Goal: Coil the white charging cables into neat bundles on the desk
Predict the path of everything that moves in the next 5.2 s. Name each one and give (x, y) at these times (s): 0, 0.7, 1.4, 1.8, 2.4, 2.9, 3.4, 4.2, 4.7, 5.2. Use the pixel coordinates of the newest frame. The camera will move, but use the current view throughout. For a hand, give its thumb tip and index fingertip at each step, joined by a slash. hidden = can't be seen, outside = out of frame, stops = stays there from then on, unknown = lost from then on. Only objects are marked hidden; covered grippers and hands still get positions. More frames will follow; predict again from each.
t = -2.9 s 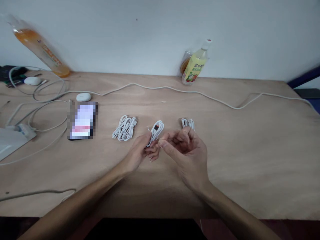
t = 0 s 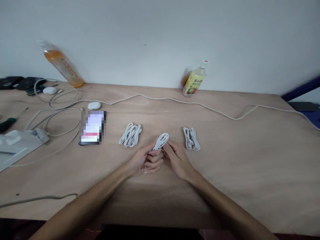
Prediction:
left hand: (162, 139)/(150, 156) (162, 138)/(157, 156) (166, 146)/(167, 143) (166, 144)/(167, 145) (165, 142)/(162, 149) (163, 139)/(163, 131) (162, 149)/(170, 138) (165, 140)/(165, 145) (164, 139)/(164, 135) (164, 140)/(163, 134)
right hand: (159, 141)/(160, 153) (160, 141)/(164, 153) (164, 138)/(164, 150) (165, 139)/(164, 151) (162, 144)/(163, 151) (165, 143)/(163, 150) (170, 141)/(171, 149) (164, 141)/(167, 152) (164, 144)/(166, 151) (162, 142)/(165, 148)

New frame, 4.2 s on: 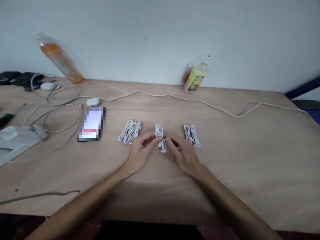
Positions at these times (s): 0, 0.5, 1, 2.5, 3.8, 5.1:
left hand: (165, 137)/(165, 142) (164, 136)/(164, 132) (164, 137)/(163, 131) (164, 136)/(162, 130) (161, 144)/(166, 138) (163, 135)/(165, 134)
right hand: (164, 138)/(167, 149) (164, 141)/(166, 148) (162, 139)/(164, 146) (161, 140)/(164, 149) (165, 135)/(167, 143) (163, 140)/(164, 143)

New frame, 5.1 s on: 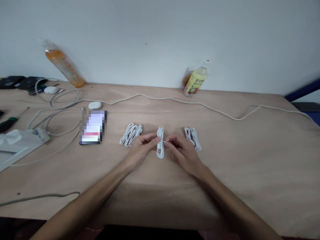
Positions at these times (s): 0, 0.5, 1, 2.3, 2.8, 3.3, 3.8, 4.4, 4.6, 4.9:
right hand: (165, 143)/(166, 146) (164, 142)/(164, 144) (169, 135)/(165, 143) (163, 141)/(167, 150) (164, 139)/(166, 151) (161, 144)/(164, 147) (163, 142)/(164, 144) (160, 146)/(162, 139) (161, 146)/(161, 141) (160, 147)/(162, 142)

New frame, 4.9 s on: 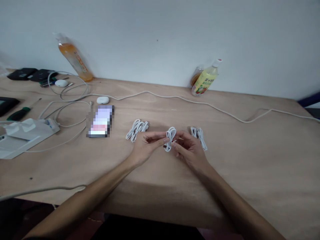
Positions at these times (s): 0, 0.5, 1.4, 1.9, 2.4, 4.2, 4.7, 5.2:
coiled white charging cable: (170, 139) (170, 140) (169, 140) (164, 134) (168, 134) (168, 134) (167, 137) (167, 140)
left hand: (172, 140)/(171, 133) (172, 140)/(172, 134) (173, 140)/(172, 131) (168, 134)/(159, 128) (169, 134)/(168, 131) (169, 135)/(170, 134) (173, 139)/(173, 134) (175, 143)/(170, 140)
right hand: (167, 143)/(168, 139) (167, 142)/(168, 139) (169, 137)/(166, 138) (171, 137)/(164, 138) (174, 133)/(174, 135) unknown

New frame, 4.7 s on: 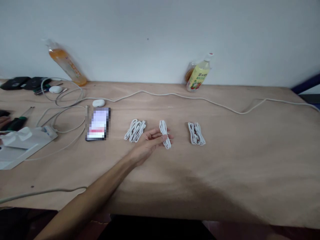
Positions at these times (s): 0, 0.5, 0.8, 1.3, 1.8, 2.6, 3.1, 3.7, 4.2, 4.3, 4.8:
coiled white charging cable: (165, 135) (165, 137) (166, 139) (169, 137) (171, 136) (170, 132) (172, 131) (170, 137) stops
left hand: (170, 136)/(171, 131) (173, 140)/(168, 137) (177, 143)/(169, 138) (171, 135)/(172, 137) (173, 139)/(175, 139) (172, 139)/(170, 131) (174, 139)/(169, 133) (170, 135)/(173, 140) (170, 135)/(173, 138) (170, 136)/(173, 138) (172, 138)/(167, 136)

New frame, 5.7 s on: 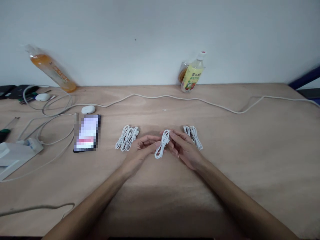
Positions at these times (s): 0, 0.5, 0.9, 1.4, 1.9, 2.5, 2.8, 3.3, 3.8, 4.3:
coiled white charging cable: (162, 144) (167, 139) (164, 143) (156, 142) (160, 145) (160, 141) (160, 141) (163, 142) (164, 140) (162, 137)
left hand: (164, 143)/(163, 140) (166, 149)/(160, 134) (163, 144)/(165, 139) (162, 143)/(165, 134) (164, 143)/(171, 137) (165, 145)/(169, 138) (166, 147)/(169, 137) (166, 147)/(166, 134) (164, 145)/(161, 136) (162, 142)/(159, 133)
right hand: (169, 132)/(164, 139) (171, 130)/(171, 137) (167, 132)/(167, 137) (162, 138)/(160, 137) (159, 142)/(160, 145) (164, 135)/(162, 139) (161, 140)/(160, 141) (160, 140)/(162, 142) (162, 137)/(160, 139) (158, 144)/(158, 133)

